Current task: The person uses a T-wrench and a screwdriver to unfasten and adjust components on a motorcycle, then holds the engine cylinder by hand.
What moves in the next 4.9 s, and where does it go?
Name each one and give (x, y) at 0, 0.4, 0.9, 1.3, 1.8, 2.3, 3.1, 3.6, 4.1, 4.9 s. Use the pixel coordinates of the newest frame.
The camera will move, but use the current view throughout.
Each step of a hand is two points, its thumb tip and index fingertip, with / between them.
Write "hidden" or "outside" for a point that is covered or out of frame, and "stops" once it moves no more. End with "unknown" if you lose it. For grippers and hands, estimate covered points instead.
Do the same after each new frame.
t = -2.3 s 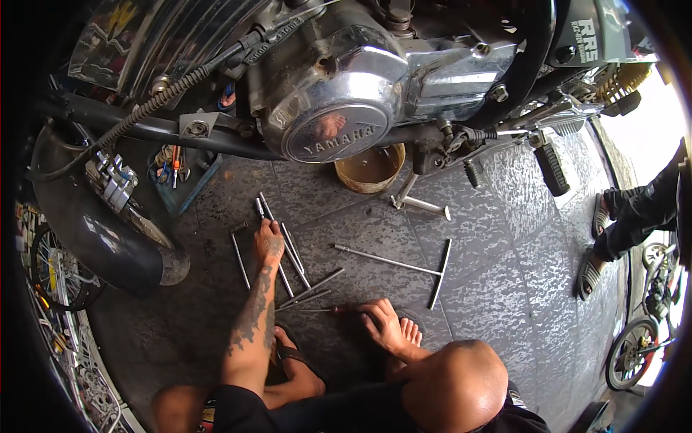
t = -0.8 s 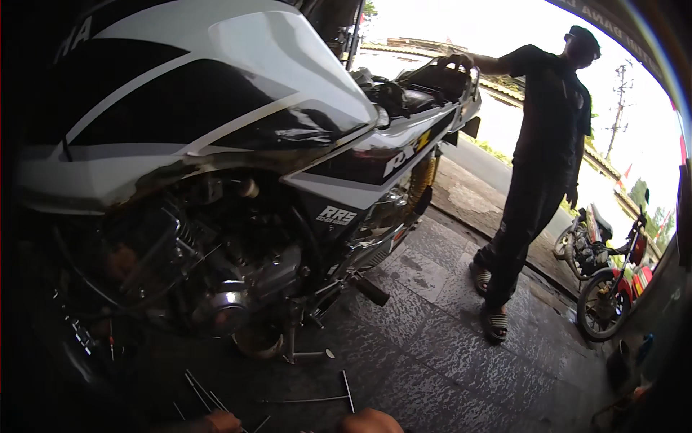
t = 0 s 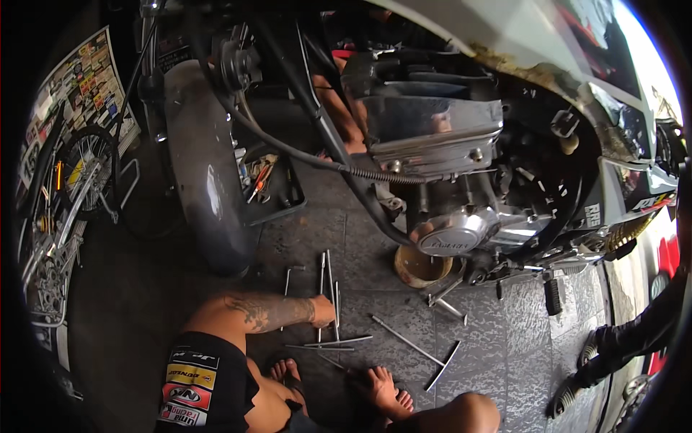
red and black handled screwdriver: (346, 370) (347, 369) (350, 343) (357, 344) stops
left hand: (324, 323)/(323, 320) (317, 311)/(312, 307) (299, 278)/(295, 277) (320, 279)/(319, 280) (451, 297)/(458, 284) (486, 277)/(481, 267) (489, 274)/(483, 269) (488, 275)/(484, 269) (411, 346)/(412, 337) (301, 265)/(300, 258)
right hand: (358, 383)/(368, 374) (359, 383)/(365, 369) (367, 353)/(370, 338) (415, 332)/(417, 326) (503, 277)/(502, 269) (523, 266)/(534, 256) (506, 268)/(504, 258) (502, 271)/(506, 264) (437, 346)/(435, 352) (399, 357)/(404, 356)

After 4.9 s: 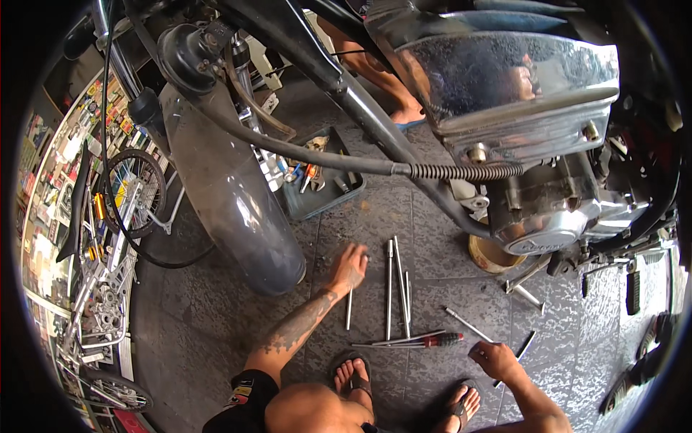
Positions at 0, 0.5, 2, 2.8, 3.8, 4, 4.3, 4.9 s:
left hand: (367, 258)/(365, 249) (322, 341)/(346, 351) outside/(283, 424) (158, 421)/(165, 422) (128, 268)/(134, 276) (140, 265)/(145, 273) (146, 283)/(150, 291) (148, 206)/(150, 218)
right hand: (471, 355)/(476, 354) (519, 406)/(515, 397) unknown

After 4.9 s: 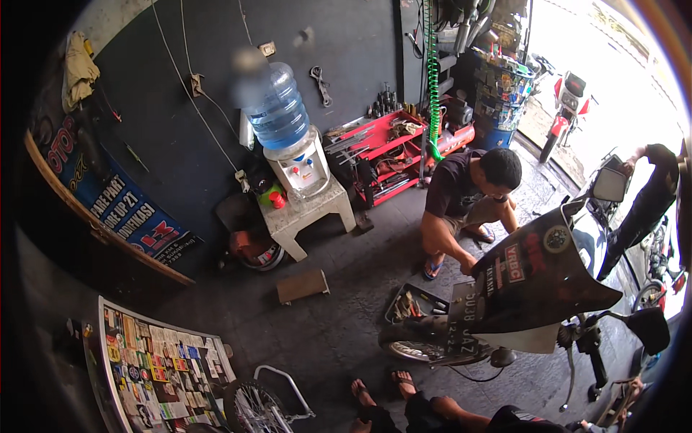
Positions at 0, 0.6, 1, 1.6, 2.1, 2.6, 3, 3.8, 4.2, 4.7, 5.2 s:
left hand: (374, 409)/(375, 413) (315, 378)/(316, 383) (317, 373)/(317, 378) (351, 351)/(350, 354) (367, 417)/(353, 412) (374, 423)/(355, 415) (373, 418)/(362, 417) (379, 412)/(357, 409) (390, 410)/(372, 402) (348, 392)/(341, 387) (312, 344)/(307, 346)
right hand: (435, 408)/(435, 407) (410, 409)/(414, 410) (394, 409)/(396, 410) (441, 429)/(449, 425) (486, 407)/(488, 407) (443, 429)/(444, 430) outside outside (464, 427)/(458, 425) (428, 416)/(425, 416) (398, 413)/(400, 412)

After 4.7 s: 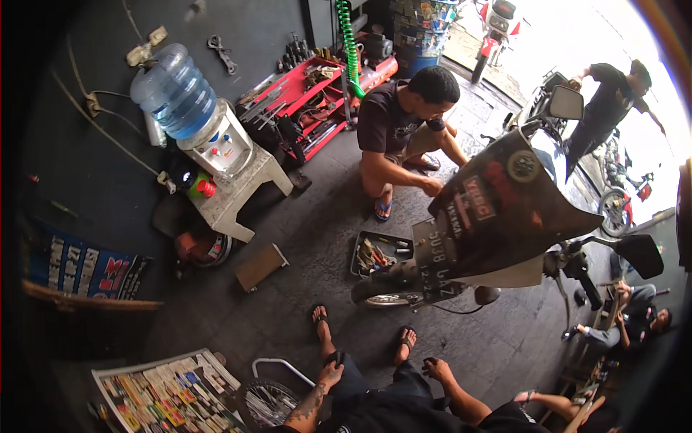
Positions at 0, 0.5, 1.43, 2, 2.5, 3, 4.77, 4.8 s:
left hand: (343, 363)/(334, 359) (288, 327)/(286, 330) (477, 360)/(468, 351) (517, 302)/(508, 302) (514, 286)/(509, 289) (522, 287)/(517, 289) (500, 222)/(498, 218) (500, 222)/(498, 218)
right hand: (427, 361)/(425, 361) (398, 369)/(400, 366) (480, 388)/(476, 387) (541, 330)/(536, 331) (547, 278)/(546, 281) (536, 245)/(536, 244) (506, 207)/(507, 202) (505, 207)/(507, 202)

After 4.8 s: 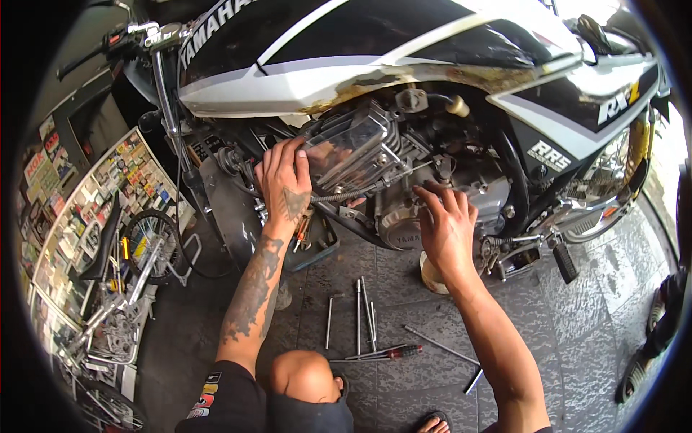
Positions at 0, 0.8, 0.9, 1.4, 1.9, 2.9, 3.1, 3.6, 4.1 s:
left hand: (303, 153)/(301, 141) (316, 168)/(302, 142) (321, 175)/(305, 142) (350, 256)/(355, 251) (317, 197)/(333, 187) (315, 232)/(330, 235) (272, 361)/(278, 352) (180, 412)/(183, 415) (144, 379)/(146, 387)
right hand: (430, 213)/(425, 188) (430, 212)/(426, 189) (432, 213)/(427, 190) (436, 191)/(435, 182) (436, 194)/(434, 186) (425, 225)/(428, 205) (399, 382)/(420, 369) outside (222, 385)/(233, 389)

